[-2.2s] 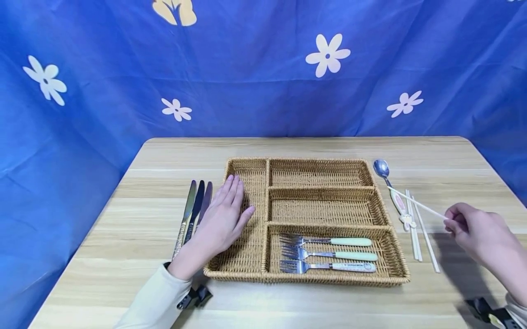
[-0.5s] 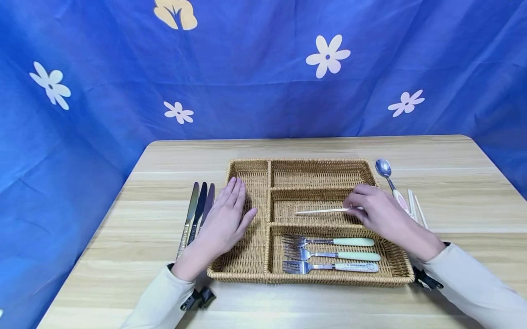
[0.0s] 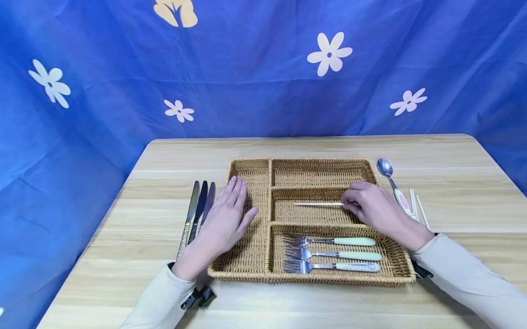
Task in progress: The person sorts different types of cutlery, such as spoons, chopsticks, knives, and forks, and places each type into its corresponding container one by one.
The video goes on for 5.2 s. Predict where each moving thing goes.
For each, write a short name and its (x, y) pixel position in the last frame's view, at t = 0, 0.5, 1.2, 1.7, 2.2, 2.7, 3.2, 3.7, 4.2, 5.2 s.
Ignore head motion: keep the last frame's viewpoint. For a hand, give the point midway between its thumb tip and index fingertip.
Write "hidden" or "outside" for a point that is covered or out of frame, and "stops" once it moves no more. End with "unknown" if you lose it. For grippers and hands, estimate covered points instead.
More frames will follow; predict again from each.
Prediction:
pale wooden chopstick: (423, 214) (423, 214) (423, 214) (423, 214) (430, 231) (432, 232) (438, 224) (405, 193) (380, 193) (333, 205)
right hand: (330, 205) (330, 206) (394, 202) (425, 229) (420, 241) (429, 247) (434, 241) (408, 210) (380, 204) (343, 205)

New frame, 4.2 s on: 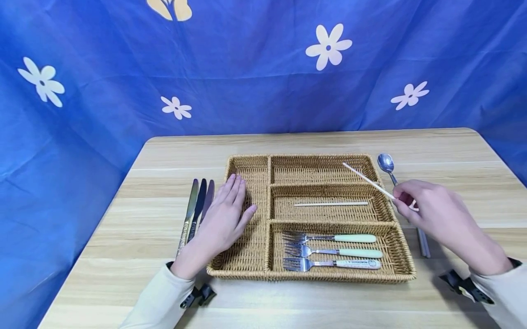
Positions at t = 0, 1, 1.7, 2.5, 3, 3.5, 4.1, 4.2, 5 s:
pale wooden chopstick: (381, 190) (333, 203) stops
pale wooden chopstick: (426, 241) (426, 241) (426, 241) (426, 241) (426, 241) (426, 241) (423, 221) (424, 221) (427, 221)
right hand: (381, 201) (343, 202) (335, 203) (365, 193) (409, 210) (409, 231) (410, 239) stops

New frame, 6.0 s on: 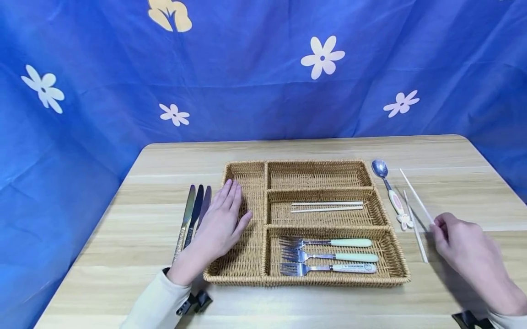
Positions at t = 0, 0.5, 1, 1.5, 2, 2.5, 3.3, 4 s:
pale wooden chopstick: (422, 207) (404, 197) (380, 197) (350, 201) (330, 207) stops
right hand: (421, 228) (412, 215) (396, 209) (366, 202) (353, 204) (346, 202) (346, 202) (391, 207)

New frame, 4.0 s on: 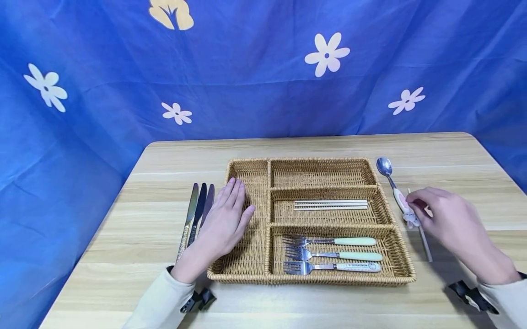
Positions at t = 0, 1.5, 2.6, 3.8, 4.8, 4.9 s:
pale wooden chopstick: (420, 227) (419, 229) (366, 195) (333, 208) stops
right hand: (396, 205) (418, 247) (377, 206) (351, 210) (345, 213) (345, 213)

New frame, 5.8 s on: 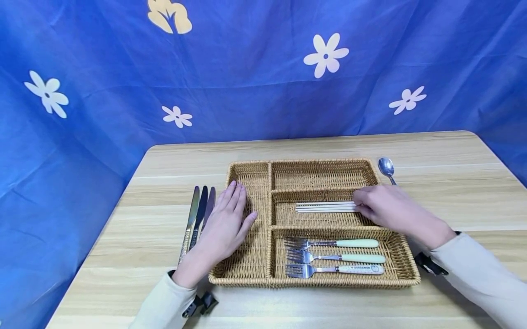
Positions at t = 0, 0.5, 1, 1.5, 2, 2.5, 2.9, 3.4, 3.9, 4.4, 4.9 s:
spoon with bunny handle: (392, 180) (392, 180) (392, 180) (400, 196) (400, 195) (401, 194) (403, 189) (404, 183) (410, 176) (402, 171) (383, 169)
right hand: (344, 210) (387, 200) (395, 201) (389, 206) (391, 207) (393, 205) (396, 199) (405, 193) (412, 189) (407, 183) (389, 177)

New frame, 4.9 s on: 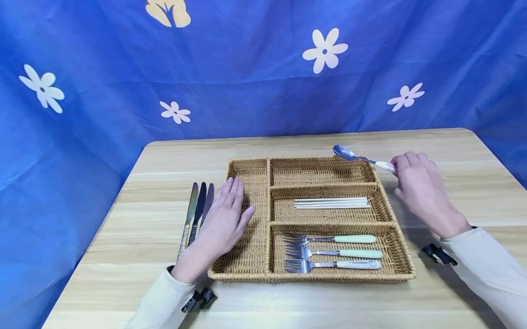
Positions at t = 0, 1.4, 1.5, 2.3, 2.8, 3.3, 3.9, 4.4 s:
spoon with bunny handle: (382, 164) (341, 169) (341, 169) (332, 173) (328, 175) stops
right hand: (387, 173) (346, 172) (345, 172) (336, 174) (330, 174) (332, 174) (355, 173) (368, 191)

